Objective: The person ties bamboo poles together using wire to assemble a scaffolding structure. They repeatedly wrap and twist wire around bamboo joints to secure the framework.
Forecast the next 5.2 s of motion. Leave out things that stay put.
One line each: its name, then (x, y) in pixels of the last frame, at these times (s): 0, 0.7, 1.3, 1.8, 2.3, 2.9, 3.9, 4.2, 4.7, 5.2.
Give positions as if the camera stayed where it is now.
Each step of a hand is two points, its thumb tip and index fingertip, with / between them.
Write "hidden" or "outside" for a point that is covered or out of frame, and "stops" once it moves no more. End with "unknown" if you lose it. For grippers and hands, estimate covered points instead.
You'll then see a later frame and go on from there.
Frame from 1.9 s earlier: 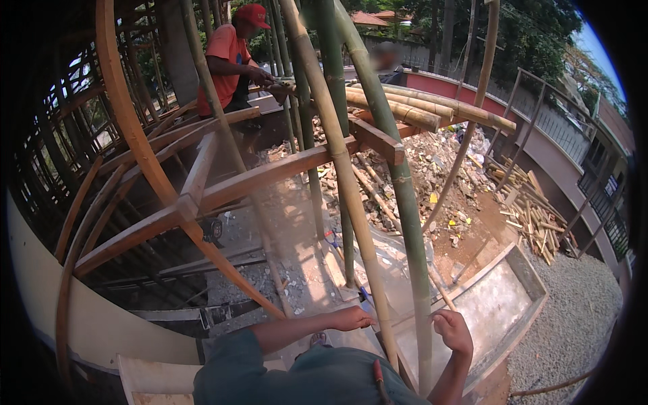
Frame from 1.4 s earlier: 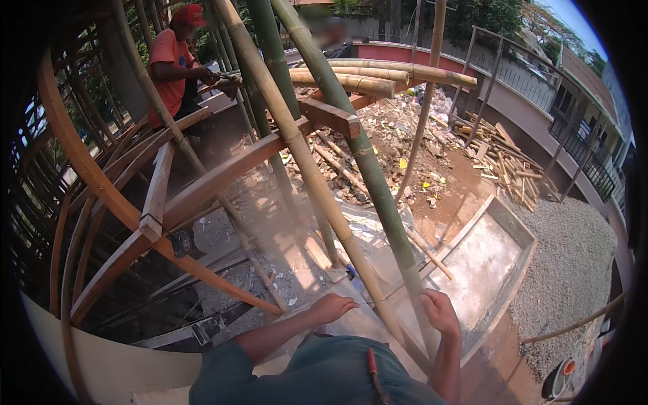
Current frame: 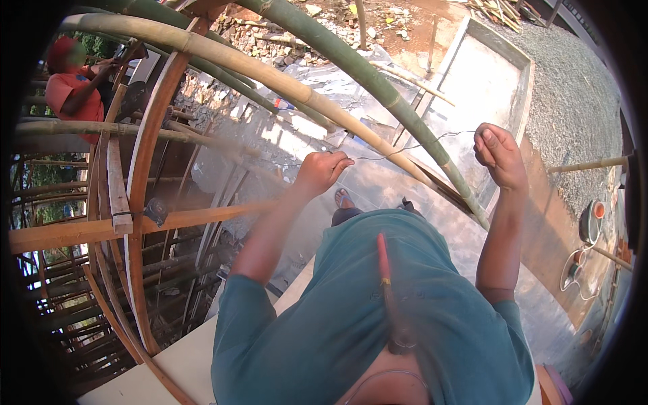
thin tie wire strand: (410, 148) (343, 125) (307, 188) (273, 177) hidden hidden (402, 188) (397, 195) (390, 207) (370, 181)
left hand: (352, 162)/(342, 164) (319, 158)/(323, 166) (131, 83)/(163, 96) (169, 120)/(185, 128) (267, 134)/(278, 136) (270, 136)/(277, 132) (390, 189)/(390, 196) (396, 200)/(395, 214) (377, 197)/(379, 207) (379, 199)/(377, 195)
right hand: (483, 130)/(475, 151) (535, 157)/(530, 143) (342, 222)/(332, 193) (361, 194)/(354, 182) (441, 192)/(436, 197) (407, 232)/(404, 227) (420, 193)/(418, 196) (416, 181)/(413, 185) (400, 201)/(409, 204) (401, 191)/(410, 201)

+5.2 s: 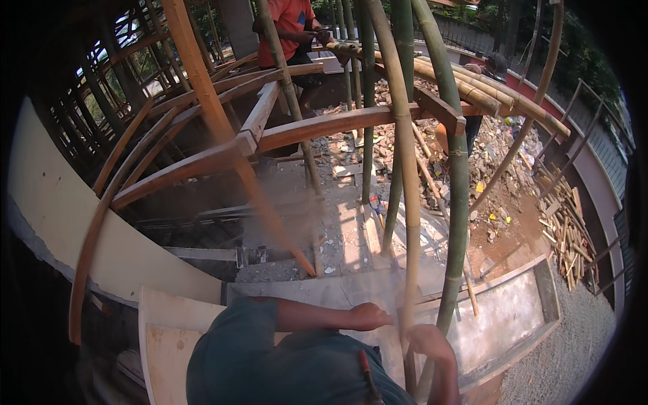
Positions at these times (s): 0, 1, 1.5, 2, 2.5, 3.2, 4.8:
thin tie wire strand: (399, 308) (412, 250) (334, 164) (347, 175) (402, 146) (350, 53) hidden
left hand: (386, 325)/(387, 321) (386, 242)/(389, 246) (319, 161)/(330, 178) (321, 160)/(333, 176) (345, 145)/(364, 154) (304, 209)/(318, 215) outside
right hand: (412, 330)/(409, 341) (439, 212)/(419, 221) (344, 236)/(343, 240) (375, 232)/(374, 232) (447, 121)/(443, 127) (378, 60)/(375, 63) (254, 165)/(242, 173)

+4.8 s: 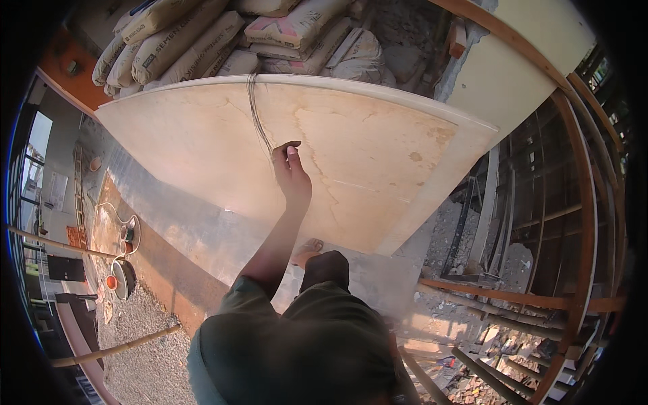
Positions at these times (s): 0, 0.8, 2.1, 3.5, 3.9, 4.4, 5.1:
bundle of tie wires: (257, 116) (275, 90) (286, 99) (264, 86) (263, 82) (265, 98) (257, 115)
thin tie wire strand: hidden hidden hidden (356, 173) (320, 205) (331, 236) (352, 293)
left hand: (290, 148)/(295, 144) (289, 99)/(292, 97) (302, 96)/(305, 99) (270, 80)/(273, 90) (263, 72)/(269, 88) (270, 62)/(270, 63) (346, 257)/(365, 258)
right hand: outside/(548, 393) (295, 99)/(294, 103) (301, 99)/(307, 104) (528, 400)/(530, 393) (401, 341)/(395, 336) (403, 306)/(395, 304) (352, 296)/(351, 294)

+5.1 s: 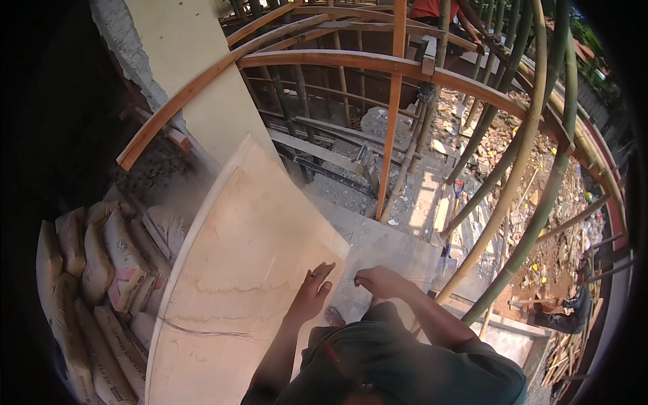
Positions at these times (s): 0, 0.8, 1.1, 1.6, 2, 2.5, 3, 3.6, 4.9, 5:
thin tie wire strand: (362, 279) (459, 314) (461, 325) (465, 303) (435, 318) (426, 341) (409, 351) (403, 357) (410, 357) (414, 357)
left hand: (323, 283)/(325, 267) (418, 291)/(413, 285) (422, 305)/(420, 300) (460, 292)/(454, 292) (429, 313)/(423, 311) (422, 336)/(415, 333) (410, 348)/(404, 346) (413, 357)/(406, 355) (410, 348)/(402, 345) (418, 351)/(410, 348)
right hand: (365, 279)/(364, 280) (492, 336)/(488, 337) (496, 344)/(492, 345) (470, 318)/(466, 318) (461, 313)/(455, 316) (426, 345)/(425, 344) (399, 356)/(402, 355) (393, 368)/(392, 364) (413, 365)/(410, 361) (407, 361)/(403, 358)

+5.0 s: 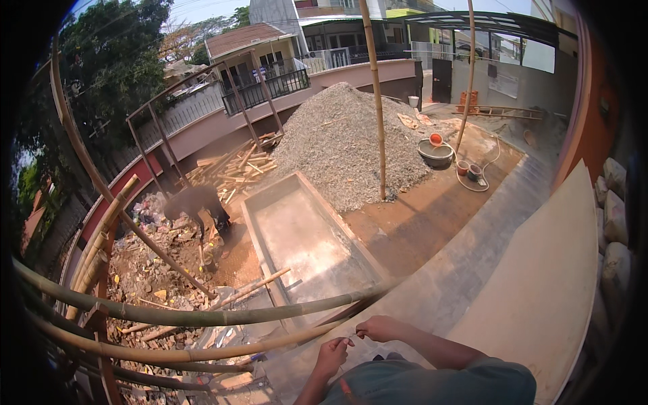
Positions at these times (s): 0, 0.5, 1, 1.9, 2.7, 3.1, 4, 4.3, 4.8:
thin tie wire strand: (352, 336) (360, 336) (354, 329) (347, 331) (353, 313) (357, 306) (271, 284) (294, 324) (322, 248)
left hand: (345, 339)/(351, 345) (352, 339)/(354, 342) (343, 327)/(344, 325) (339, 340)/(336, 343) (335, 336)/(336, 334) (331, 336)/(333, 337) (278, 297)/(291, 302) (248, 322)/(257, 327) (280, 329)/(282, 323)
right hand: (360, 338)/(362, 340) (369, 330)/(369, 335) (367, 337)/(366, 341) (366, 322)/(366, 330) (371, 311)/(368, 316) (385, 283)/(381, 290) (328, 320)/(323, 310) (337, 330)/(329, 327) (371, 268)/(364, 263)

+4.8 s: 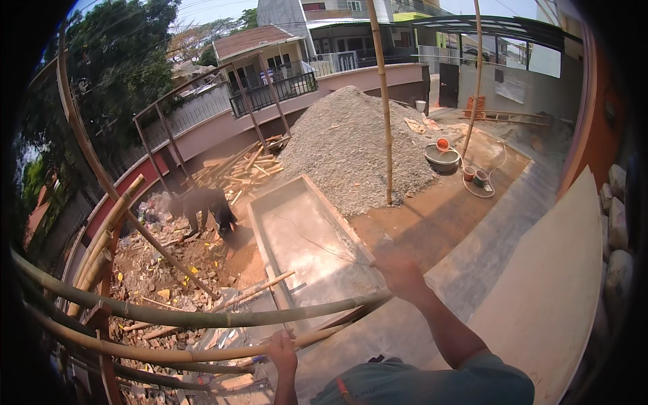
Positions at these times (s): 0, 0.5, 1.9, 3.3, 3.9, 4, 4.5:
thin tie wire strand: (329, 253) (344, 325) (342, 357) hidden (457, 338) (433, 321) (426, 298)
left hand: (284, 333)/(286, 327) (321, 335)/(320, 339) (330, 361)/(329, 365) outside (469, 361)/(470, 362) (470, 337)/(469, 337) (430, 315)/(426, 320)
right hand: (377, 274)/(370, 269) (370, 324)/(367, 324) (365, 344)/(367, 349) (399, 356)/(398, 357) (448, 302)/(448, 304) (411, 298)/(410, 302) (425, 280)/(425, 280)

